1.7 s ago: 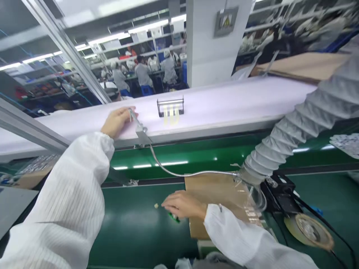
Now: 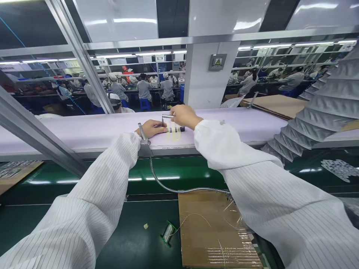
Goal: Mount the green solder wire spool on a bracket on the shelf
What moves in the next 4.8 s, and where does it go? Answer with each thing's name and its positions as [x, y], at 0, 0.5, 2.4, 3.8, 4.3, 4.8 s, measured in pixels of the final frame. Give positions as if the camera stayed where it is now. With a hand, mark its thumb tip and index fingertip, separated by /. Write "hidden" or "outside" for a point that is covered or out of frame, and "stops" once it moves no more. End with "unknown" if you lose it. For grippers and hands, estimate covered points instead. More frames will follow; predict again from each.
silver metal spindle rod: [171, 117] [189, 92] [191, 119] [235, 172] [237, 203] [243, 215]
strip of masking tape: [178, 132] [178, 132] hidden [190, 155] [209, 202] [216, 214]
right hand: [173, 119]/[172, 117] [183, 98]/[182, 99] [186, 122]/[186, 125] [222, 164]/[205, 172] [221, 194]/[211, 198] [224, 205]/[213, 206]

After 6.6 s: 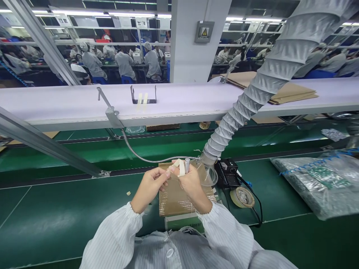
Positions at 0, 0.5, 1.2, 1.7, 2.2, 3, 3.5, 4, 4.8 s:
silver metal spindle rod: [187, 166] [185, 172] [187, 161] [188, 136] [172, 92] [152, 83] [151, 85] stops
strip of masking tape: [179, 165] [176, 172] [178, 163] [170, 150] [160, 118] [149, 101] stops
left hand: [171, 171]/[170, 178] [172, 179]/[172, 186] [174, 168]/[170, 177] [165, 162]/[163, 172] [159, 128]/[153, 142] [153, 108]/[148, 109] [153, 111]/[150, 112] [154, 110]/[150, 113] [156, 112]/[149, 112]
right hand: [170, 166]/[172, 162] [170, 168]/[171, 163] [175, 157]/[171, 155] [173, 134]/[172, 139] [153, 87]/[161, 94] [146, 94]/[155, 92] [145, 96]/[156, 91] [146, 97]/[157, 91] [145, 96]/[155, 93]

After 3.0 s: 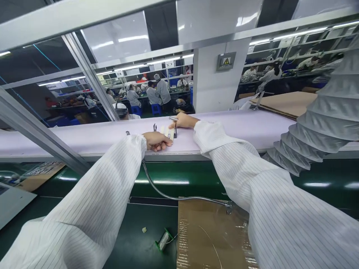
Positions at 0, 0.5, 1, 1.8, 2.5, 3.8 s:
left hand: [174, 144]/[169, 146] [174, 146]/[170, 149] [175, 146]/[171, 150] [176, 148]/[170, 150] [184, 146]/[174, 139] [186, 139]/[178, 138]

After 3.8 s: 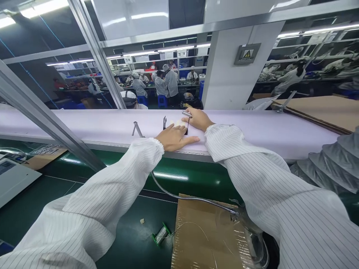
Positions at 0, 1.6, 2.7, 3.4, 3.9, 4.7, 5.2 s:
green solder wire spool: [161, 235] [161, 235] [162, 238] [189, 101] [178, 109] [179, 114] [181, 114]
silver metal spindle rod: [187, 114] [230, 104] [188, 242] [200, 104] [188, 111] [189, 116] [187, 115]
left hand: [201, 137]/[189, 135] [183, 215]/[181, 200] [158, 245]/[164, 220] [184, 112]/[187, 103] [177, 118]/[180, 112] [180, 121]/[181, 111] [182, 121]/[183, 114]
right hand: [183, 119]/[185, 114] [228, 106]/[224, 109] [193, 238]/[194, 228] [202, 97]/[196, 96] [190, 107]/[186, 108] [187, 110]/[186, 116] [188, 108]/[189, 116]

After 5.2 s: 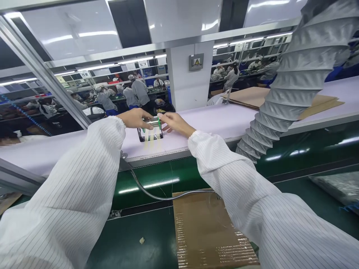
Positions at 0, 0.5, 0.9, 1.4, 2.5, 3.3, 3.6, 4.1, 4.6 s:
green solder wire spool: [153, 122] [153, 122] [152, 124] [151, 128] [155, 127] [150, 131] stops
silver metal spindle rod: [158, 122] [157, 124] [157, 125] [162, 126] [162, 127] [150, 129] stops
left hand: [155, 129]/[155, 122] [154, 130]/[155, 125] [154, 129]/[156, 121] [147, 132]/[148, 126] [151, 130]/[155, 126] [168, 161]/[160, 178] [167, 178]/[177, 184] [157, 226]/[170, 232] [164, 232]/[177, 240]
right hand: [157, 116]/[160, 122] [156, 132]/[161, 123] [156, 132]/[163, 126] [158, 133]/[162, 128] [156, 136]/[161, 130] [165, 121]/[161, 120] [158, 126]/[156, 118] [154, 119]/[153, 119] [161, 114]/[160, 111]

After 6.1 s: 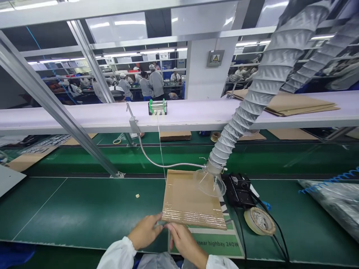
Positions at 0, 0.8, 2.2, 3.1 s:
left hand: [162, 226]/[165, 217] [163, 210]/[163, 214] [167, 208]/[164, 212] [177, 223]/[181, 234]
right hand: [168, 224]/[163, 233] [195, 234]/[198, 249] [183, 226]/[179, 221] [179, 227]/[178, 231]

